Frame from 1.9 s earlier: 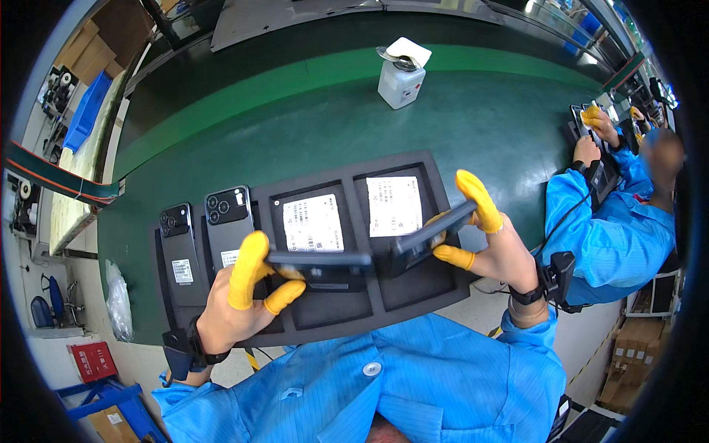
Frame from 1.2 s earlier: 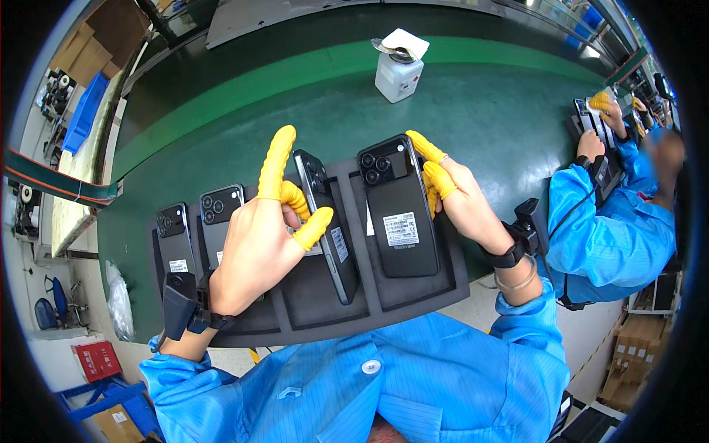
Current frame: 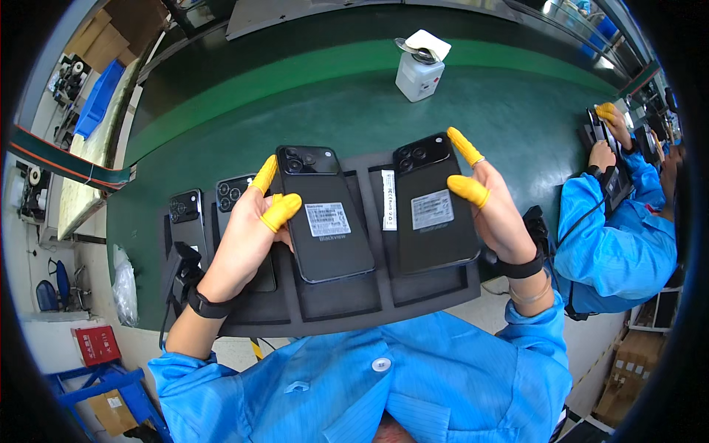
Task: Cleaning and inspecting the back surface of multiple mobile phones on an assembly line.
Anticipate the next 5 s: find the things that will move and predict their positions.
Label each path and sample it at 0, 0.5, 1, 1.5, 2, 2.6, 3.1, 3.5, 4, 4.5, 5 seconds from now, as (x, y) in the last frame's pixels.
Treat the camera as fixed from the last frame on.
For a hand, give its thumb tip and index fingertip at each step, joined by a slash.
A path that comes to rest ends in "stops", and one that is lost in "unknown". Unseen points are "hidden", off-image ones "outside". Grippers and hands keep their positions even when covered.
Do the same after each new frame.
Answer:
dark grey smartphone with white label: (189, 233) (189, 233) (189, 233) (189, 233) (189, 233) (189, 233) (189, 233) (189, 233) (189, 233) (206, 256) (178, 292)
dark grey smartphone with white label: (236, 210) (236, 210) (236, 210) (236, 210) (236, 210) (236, 210) (236, 210) (236, 210) (236, 210) (268, 233) (229, 272)
dark grey smartphone with white label: (323, 214) (295, 210) (323, 222) (326, 221) (319, 208) stops
dark grey smartphone with white label: (434, 204) (447, 186) (445, 197) (433, 203) (426, 198) (421, 212) (406, 207) (382, 172) stops
left hand: (301, 195)/(278, 156) (274, 184)/(301, 186) (294, 201)/(297, 165) (322, 251)/(313, 202) (356, 361)/(384, 309) (376, 316)/(384, 226) (296, 311)/(308, 275) (157, 288)/(152, 279) (197, 286)/(197, 282) (235, 269)/(207, 211) (230, 316)/(193, 268)
right hand: (443, 186)/(447, 137) (466, 164)/(435, 150) (463, 174)/(437, 138) (462, 181)/(450, 139) (451, 177)/(447, 137) (441, 191)/(436, 144) (433, 208)/(444, 146) (471, 182)/(464, 151) (375, 195)/(348, 150) (325, 217)/(311, 160) (330, 286)/(298, 234)

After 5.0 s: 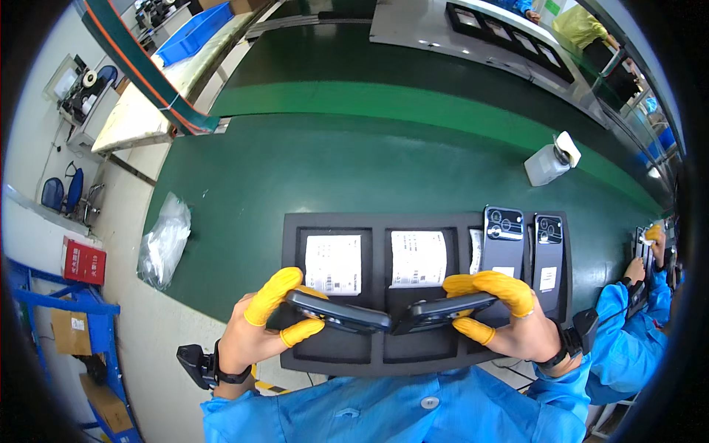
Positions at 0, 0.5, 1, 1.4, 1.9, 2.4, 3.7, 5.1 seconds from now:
dark grey smartphone with white label: (338, 313) (346, 319) (361, 285) (367, 285) (343, 273) (361, 241) (346, 263) (340, 262)
dark grey smartphone with white label: (443, 311) (444, 311) (416, 278) (414, 279) (427, 271) (470, 239) (477, 252) (418, 270)
left hand: (318, 331)/(302, 270) (320, 326)/(299, 265) (352, 270)/(330, 199) (347, 243)/(343, 194) (318, 250)/(293, 191) (301, 216)/(329, 205) (302, 223)/(337, 205) (318, 280)/(313, 228)
right hand: (457, 330)/(461, 280) (458, 329)/(472, 254) (408, 261)/(430, 182) (419, 240)/(420, 188) (436, 252)/(452, 187) (483, 207)/(467, 194) (491, 218)/(473, 175) (436, 254)/(451, 195)

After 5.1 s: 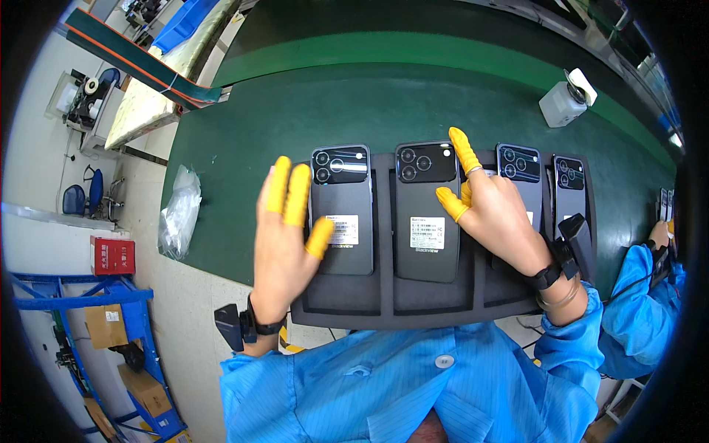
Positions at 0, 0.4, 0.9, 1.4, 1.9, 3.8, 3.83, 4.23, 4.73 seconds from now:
dark grey smartphone with white label: (341, 210) (341, 210) (341, 210) (341, 210) (349, 210) hidden hidden hidden (359, 66)
dark grey smartphone with white label: (427, 213) (426, 211) (426, 211) (426, 211) (422, 213) (308, 218) (305, 213) (290, 134) (432, 51)
dark grey smartphone with white label: (521, 193) (521, 193) (521, 193) (521, 193) (508, 208) (407, 192) (400, 187) (375, 91) (507, 46)
dark grey smartphone with white label: (569, 199) (569, 199) (569, 199) (569, 199) (585, 215) (484, 166) (477, 161) (438, 62) (559, 49)
black foam four-slot tray: (451, 238) (451, 238) (451, 238) (465, 223) (456, 223) (355, 198) (350, 195) (336, 119) (471, 52)
left hand: (326, 230)/(313, 176) (372, 297)/(372, 229) (368, 300)/(375, 229) (379, 307)/(406, 255) (283, 239)/(275, 215) (207, 244)/(179, 218) (204, 242)/(176, 218) (182, 202)/(166, 184) (292, 93)/(272, 73)
right hand: (447, 196)/(458, 132) (438, 205)/(455, 174) (458, 229)/(446, 167) (589, 230)/(602, 193) (585, 231)/(585, 218) (546, 157)/(538, 152) (547, 150)/(537, 147) (526, 179)/(521, 178) (512, 192)/(510, 195)

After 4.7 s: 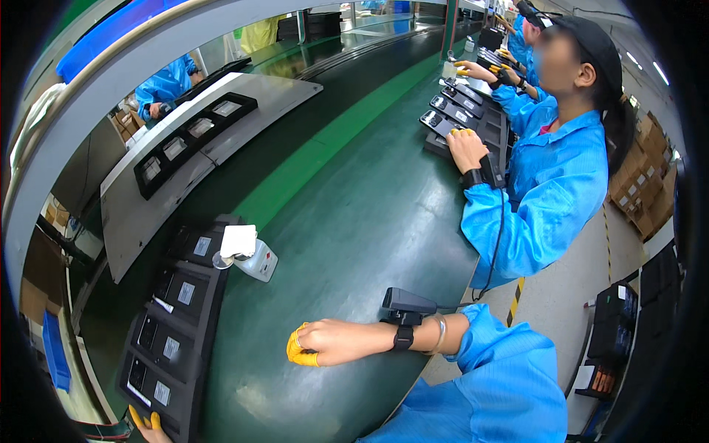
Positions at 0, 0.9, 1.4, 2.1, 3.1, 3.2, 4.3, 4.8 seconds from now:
dark grey smartphone with white label: (152, 388) (183, 253) (205, 218) (221, 189) stops
dark grey smartphone with white label: (162, 344) (213, 215) (239, 184) (254, 158) stops
dark grey smartphone with white label: (179, 290) (248, 175) (277, 149) (290, 129) stops
dark grey smartphone with white label: (197, 245) (277, 146) (310, 124) (317, 108) stops
black foam four-slot tray: (175, 318) (235, 197) (262, 167) (273, 147) stops
left hand: (152, 411)/(132, 402) (173, 288)/(150, 278) (173, 245)/(160, 236) (148, 255)/(138, 247) (283, 370)/(268, 375) (302, 377)/(284, 384) (296, 365)/(286, 365) (299, 363)/(287, 365)

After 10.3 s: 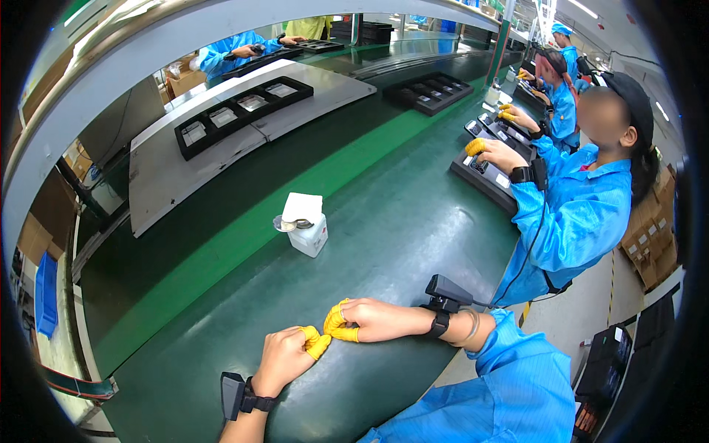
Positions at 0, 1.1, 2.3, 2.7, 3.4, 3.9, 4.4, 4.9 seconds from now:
black foam tray loaded with phones: (240, 112) (240, 112) (240, 112) (240, 112) (245, 126) (253, 128) (218, 178) (163, 352)
left hand: (326, 340)/(315, 340) (328, 339)/(315, 340) (325, 337)/(316, 335) (304, 316)/(303, 314) (187, 181)/(181, 183) (198, 185)/(206, 195) (143, 252)/(150, 246) outside/(141, 442)

